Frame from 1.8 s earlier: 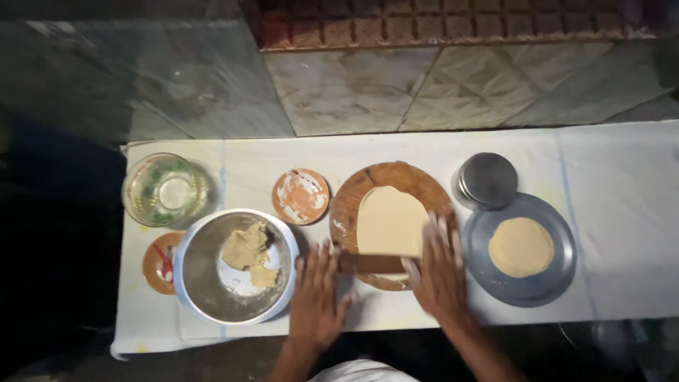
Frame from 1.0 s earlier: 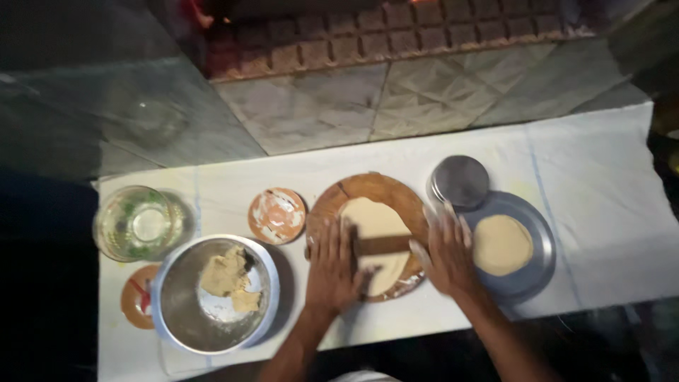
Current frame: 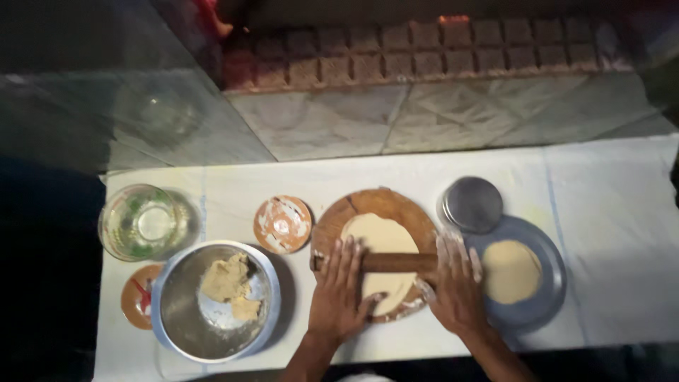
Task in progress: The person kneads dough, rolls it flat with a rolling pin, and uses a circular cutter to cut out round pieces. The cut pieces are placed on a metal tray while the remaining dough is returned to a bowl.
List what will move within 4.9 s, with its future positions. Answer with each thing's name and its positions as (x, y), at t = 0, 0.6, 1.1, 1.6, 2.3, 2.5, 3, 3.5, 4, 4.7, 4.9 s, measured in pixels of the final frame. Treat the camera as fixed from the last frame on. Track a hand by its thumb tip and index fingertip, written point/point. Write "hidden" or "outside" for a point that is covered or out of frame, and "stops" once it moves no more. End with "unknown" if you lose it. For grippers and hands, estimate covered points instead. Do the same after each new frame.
wooden rolling pin: (390, 262) (374, 263) (368, 213) (344, 251) (228, 278) (229, 276) (216, 291) stops
rolled dough sheet: (382, 249) (382, 249) (382, 249) (382, 249) (382, 249) (382, 249) (383, 249) (386, 252) (386, 268) (393, 279) (409, 288)
left hand: (382, 289)/(354, 239) (358, 289)/(331, 244) (349, 217)/(324, 181) (297, 275)/(289, 256) (216, 304)/(185, 281) (221, 293)/(187, 270) (274, 252)/(237, 228) (361, 206)/(358, 198) (375, 225)/(374, 217) (374, 281)/(375, 269) (387, 307)/(393, 295)
right hand: (418, 276)/(442, 233) (394, 307)/(424, 259) (390, 213)/(418, 171) (406, 248)/(428, 203) (398, 227)/(408, 196) (403, 219)/(407, 193) (408, 220)/(413, 204) (411, 219)/(414, 213) (394, 242)/(393, 204) (419, 273)/(402, 261) (442, 300)/(427, 284)

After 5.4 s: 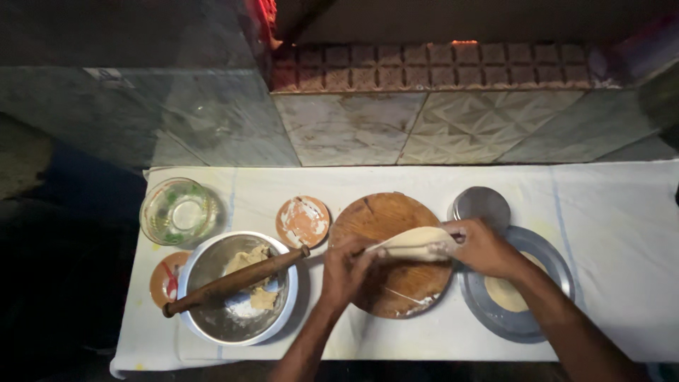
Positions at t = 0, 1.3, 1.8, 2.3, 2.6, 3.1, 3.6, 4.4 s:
wooden rolling pin: (237, 281) (282, 273) (385, 244) (385, 259) (384, 230) (382, 270) (379, 291) (391, 271)
rolled dough sheet: (414, 244) (383, 234) stops
left hand: (375, 253)/(379, 244) (250, 298)/(246, 272) (353, 236)/(333, 217) (351, 260)/(326, 227) (348, 203)/(325, 174) (346, 268)/(331, 232) (341, 301)/(332, 277) (370, 306)/(340, 263)
right hand: (436, 249)/(430, 236) (338, 244)/(349, 243) (428, 224)/(437, 213) (420, 260)/(436, 225) (414, 209)/(438, 178) (409, 285)/(433, 244) (430, 303)/(433, 277) (436, 284)/(454, 247)

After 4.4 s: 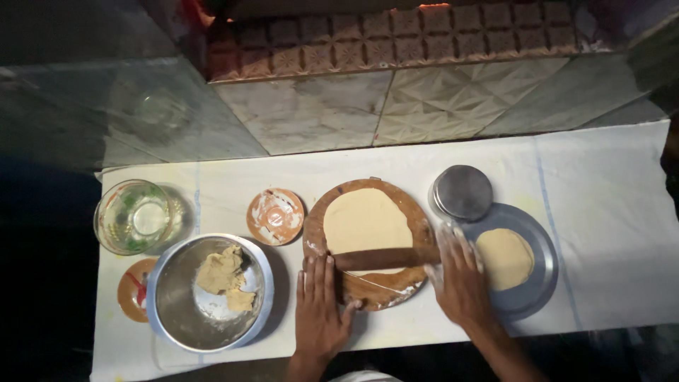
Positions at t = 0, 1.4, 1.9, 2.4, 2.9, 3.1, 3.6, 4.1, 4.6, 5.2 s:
wooden rolling pin: (380, 258) (355, 194) (374, 225) (357, 252) (342, 260) (360, 242) (358, 258) (368, 205) (374, 230) (366, 235)
left hand: (361, 298)/(326, 255) (317, 182)/(293, 163) (338, 198)/(321, 164) (327, 218)/(316, 190) (304, 241)/(300, 211) (319, 225)/(312, 202) (319, 266)/(306, 259) (332, 184)/(311, 164) (340, 220)/(319, 193) (328, 238)/(315, 210)
right hand: (427, 268)/(444, 228) (379, 163)/(392, 143) (399, 239)/(425, 202) (355, 311)/(391, 266) (345, 330)/(376, 283) (366, 277)/(402, 237) (393, 268)/(411, 231) (398, 167)/(417, 144) (405, 227)/(426, 199) (400, 237)/(418, 200)

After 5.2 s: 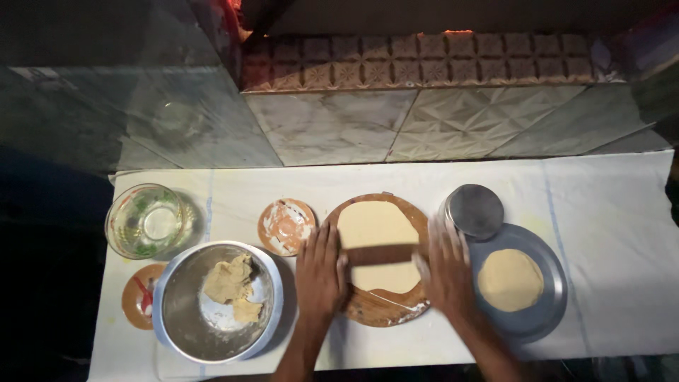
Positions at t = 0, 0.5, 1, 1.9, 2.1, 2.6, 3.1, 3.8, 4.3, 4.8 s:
wooden rolling pin: (381, 255) (370, 209) (380, 249) (351, 276) (253, 281) (236, 290) (236, 287) (234, 289) (232, 290) (229, 295)
round steel tin (cutter): (473, 212) (473, 212) (473, 212) (473, 212) (473, 212) (473, 212) (467, 209) (358, 257) (352, 259) (344, 264)
left hand: (343, 256)/(331, 227) (327, 184)/(320, 178) (346, 248)/(328, 218) (299, 317)/(294, 293) (241, 331)/(218, 324) (230, 333)/(204, 329) (240, 324)/(204, 320) (239, 309)/(203, 305) (237, 310)/(201, 305) (233, 308)/(199, 302)
right hand: (414, 258)/(433, 222) (398, 180)/(411, 167) (409, 258)/(431, 217) (447, 251)/(471, 221) (418, 234)/(418, 202) (414, 235)/(427, 192) (464, 231)/(478, 171) (400, 276)/(374, 205) (396, 276)/(372, 212) (391, 282)/(360, 223)

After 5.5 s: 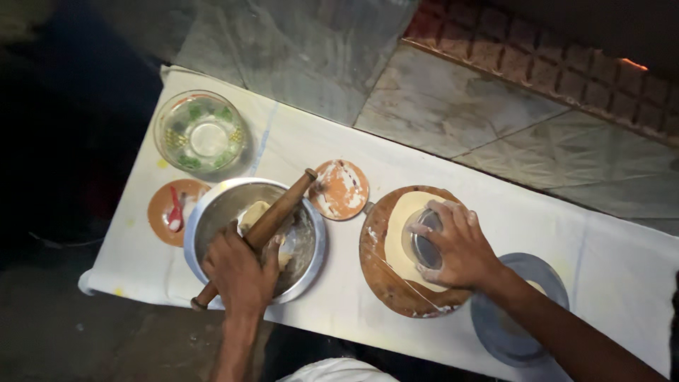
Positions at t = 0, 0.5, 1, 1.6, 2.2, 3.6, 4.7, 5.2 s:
wooden rolling pin: (258, 236) (258, 239) (259, 238) (262, 239) (271, 233) (266, 241) stops
round steel tin (cutter): (429, 237) (429, 240) (427, 239) (431, 238) (437, 236) (523, 222) stops
rolled dough sheet: (398, 239) (398, 239) (398, 239) (398, 239) (398, 239) (398, 239) (427, 242) (430, 255)
left hand: (275, 243)/(233, 225) (277, 234)/(229, 224) (281, 236)/(227, 223) (281, 240)/(228, 222) (290, 234)/(237, 218) (389, 212)/(385, 196) (409, 198)/(403, 191) (420, 213)/(420, 204)
right hand: (422, 272)/(410, 225) (423, 279)/(406, 230) (417, 274)/(410, 228) (424, 278)/(413, 229) (430, 272)/(416, 222) (495, 222)/(540, 190) (455, 216)/(454, 192) (447, 217)/(429, 193)

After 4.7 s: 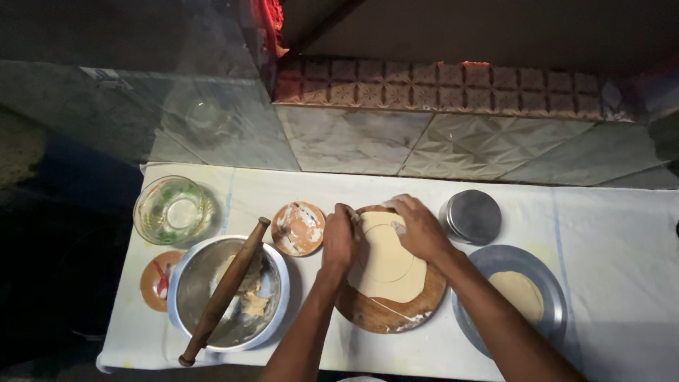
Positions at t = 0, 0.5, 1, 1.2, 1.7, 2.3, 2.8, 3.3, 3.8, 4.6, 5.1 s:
wooden rolling pin: (225, 291) (225, 291) (225, 291) (225, 291) (225, 291) (225, 291) (225, 291) (225, 291) (225, 291) (219, 275) (224, 283)
rolled dough sheet: (388, 256) (393, 268) (420, 273) (403, 297) (338, 290) (324, 288) (296, 297) (265, 319) (265, 301) stops
left hand: (357, 220)/(350, 216) (365, 231)/(363, 223) (420, 296)/(423, 287) (389, 307)/(392, 303) (291, 290)/(298, 286) (291, 281)/(315, 273) (282, 289)/(295, 269) (242, 305)/(246, 314) (265, 302)/(259, 289) (245, 263)/(231, 244) (251, 266)/(232, 247)
right hand: (396, 226)/(387, 205) (393, 229)/(370, 211) (455, 292)/(445, 281) (424, 332)/(416, 315) (347, 312)/(361, 274) (322, 301)/(319, 280) (302, 309)/(301, 276) (285, 329)/(276, 311) (296, 318)/(288, 306) (362, 298)/(362, 279) (408, 240)/(411, 222)

